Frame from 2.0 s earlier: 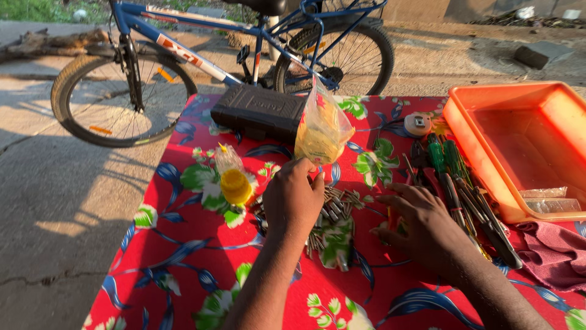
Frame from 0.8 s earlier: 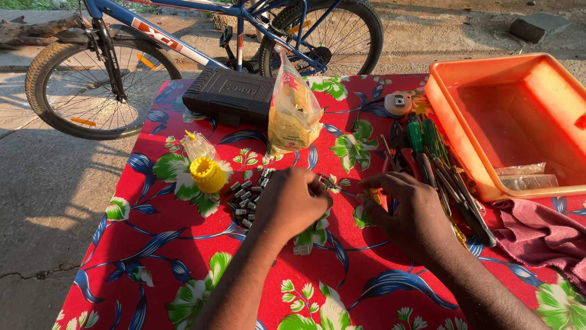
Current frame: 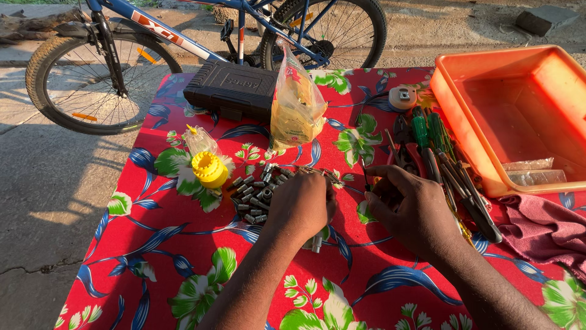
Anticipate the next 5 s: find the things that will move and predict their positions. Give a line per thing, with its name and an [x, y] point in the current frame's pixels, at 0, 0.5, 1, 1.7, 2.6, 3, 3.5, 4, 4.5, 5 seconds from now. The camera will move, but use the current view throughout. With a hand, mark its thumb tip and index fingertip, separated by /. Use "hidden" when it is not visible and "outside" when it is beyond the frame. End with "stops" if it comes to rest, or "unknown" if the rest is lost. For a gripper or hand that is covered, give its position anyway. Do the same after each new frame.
left hand: [330, 204]/[321, 201] [343, 248]/[327, 230] [328, 281]/[331, 254] [329, 244]/[325, 226] [260, 164]/[260, 160] [259, 169]/[260, 160] [356, 185]/[346, 186] [262, 184]/[251, 181] [221, 208]/[214, 205] [180, 209]/[175, 214]
right hand: [370, 199]/[370, 170] [374, 198]/[375, 175] [377, 193]/[376, 175] [377, 195]/[376, 173] [375, 199]/[372, 177] [369, 202]/[367, 179] [366, 205]/[365, 178] [363, 206]/[364, 188] [365, 205]/[367, 190] [368, 205]/[369, 187]

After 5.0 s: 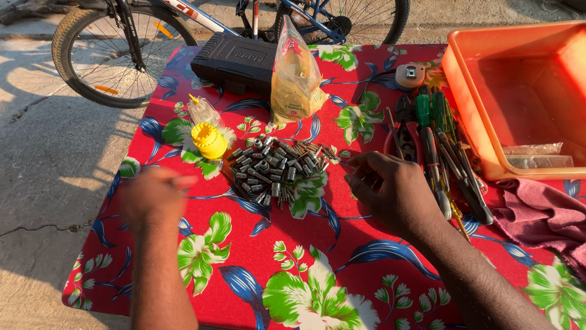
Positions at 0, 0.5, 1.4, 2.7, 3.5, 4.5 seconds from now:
yellow round bit holder: [209, 140] [209, 140] [207, 139] [329, 230] stops
left hand: [181, 182]/[176, 188] [101, 186]/[36, 176] [214, 135]/[187, 124] [247, 135]/[237, 140] [250, 135]/[235, 154] [242, 129]/[230, 157]
right hand: [350, 181]/[353, 164] [366, 173]/[369, 156] [380, 150]/[385, 140] [333, 188]/[332, 163] [273, 207]/[285, 188] [310, 167]/[310, 158]

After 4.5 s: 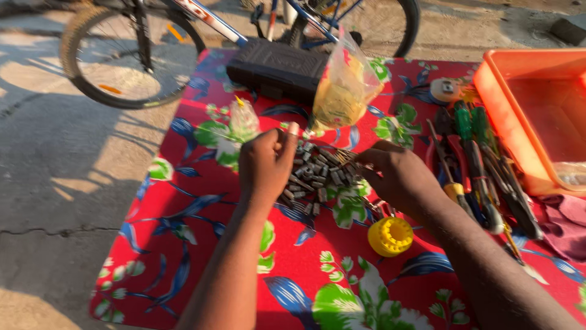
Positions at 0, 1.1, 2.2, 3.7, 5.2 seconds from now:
left hand: [295, 128]/[278, 156] [301, 129]/[281, 156] [309, 133]/[292, 157] [314, 147]/[310, 148] [297, 136]/[291, 144]
right hand: [359, 172]/[357, 162] [352, 179]/[349, 167] [354, 166]/[347, 143] [355, 164]/[335, 155] [348, 171]/[336, 160]

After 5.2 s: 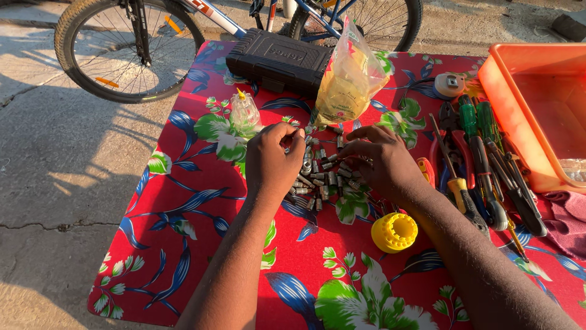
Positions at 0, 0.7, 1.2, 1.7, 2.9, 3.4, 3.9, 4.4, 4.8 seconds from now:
left hand: [301, 132]/[295, 140] [303, 133]/[297, 140] [300, 133]/[295, 139] [299, 134]/[296, 139] [289, 123]/[285, 135] [288, 124]/[286, 133] [291, 126]/[285, 136] [321, 134]/[314, 141] [293, 120]/[287, 130]
right hand: [353, 168]/[340, 157] [360, 165]/[347, 152] [365, 190]/[354, 172] [360, 184]/[357, 176] [346, 141]/[341, 129] [348, 155]/[342, 149] [396, 180]/[387, 158] [401, 165]/[392, 146] [359, 144]/[358, 132]

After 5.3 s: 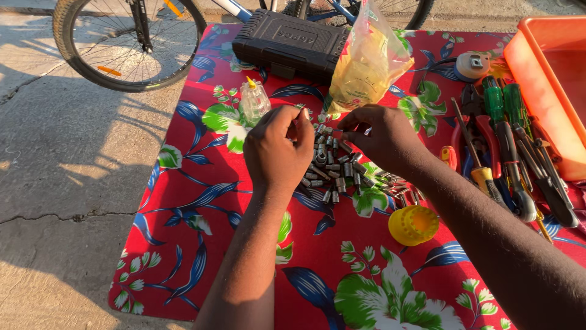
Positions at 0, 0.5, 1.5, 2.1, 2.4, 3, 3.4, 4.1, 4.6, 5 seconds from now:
yellow round bit holder: [413, 225] [413, 225] [395, 229] [399, 227] stops
left hand: [305, 112]/[298, 123] [363, 150]/[348, 154] [381, 252]/[404, 212] [368, 238]/[383, 195] [370, 236]/[381, 195] [392, 256]/[398, 207] [386, 252]/[401, 201] [386, 254]/[396, 210] [391, 257]/[382, 211] [393, 257]/[382, 211]
right hand: [345, 137]/[344, 128] [426, 157]/[422, 137] [437, 186]/[422, 171] [440, 188]/[436, 179] [443, 189]/[435, 180] [439, 197]/[434, 177] [420, 216]/[413, 199] [420, 222]/[408, 204] [433, 209]/[423, 193] [428, 206]/[417, 190]

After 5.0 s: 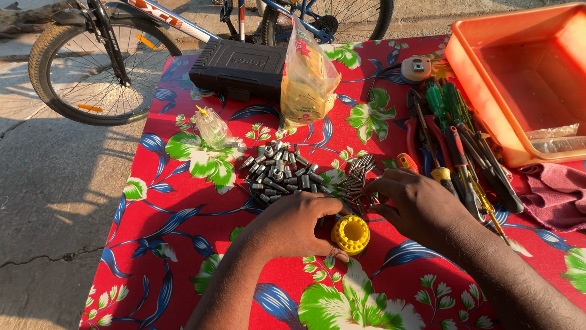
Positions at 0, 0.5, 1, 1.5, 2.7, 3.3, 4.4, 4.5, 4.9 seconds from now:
left hand: [344, 264]/[334, 220] [344, 264]/[328, 220] [337, 256]/[350, 214] [336, 259]/[350, 215] [333, 261]/[334, 221] [335, 265]/[328, 219] [334, 255]/[341, 214] stops
right hand: [377, 210]/[366, 196] [373, 219]/[369, 203] [372, 222]/[359, 208] [360, 230]/[350, 201] [374, 190]/[375, 175] [351, 213]/[353, 197] [375, 201]/[365, 190] [370, 206]/[362, 190] [365, 214]/[360, 199]

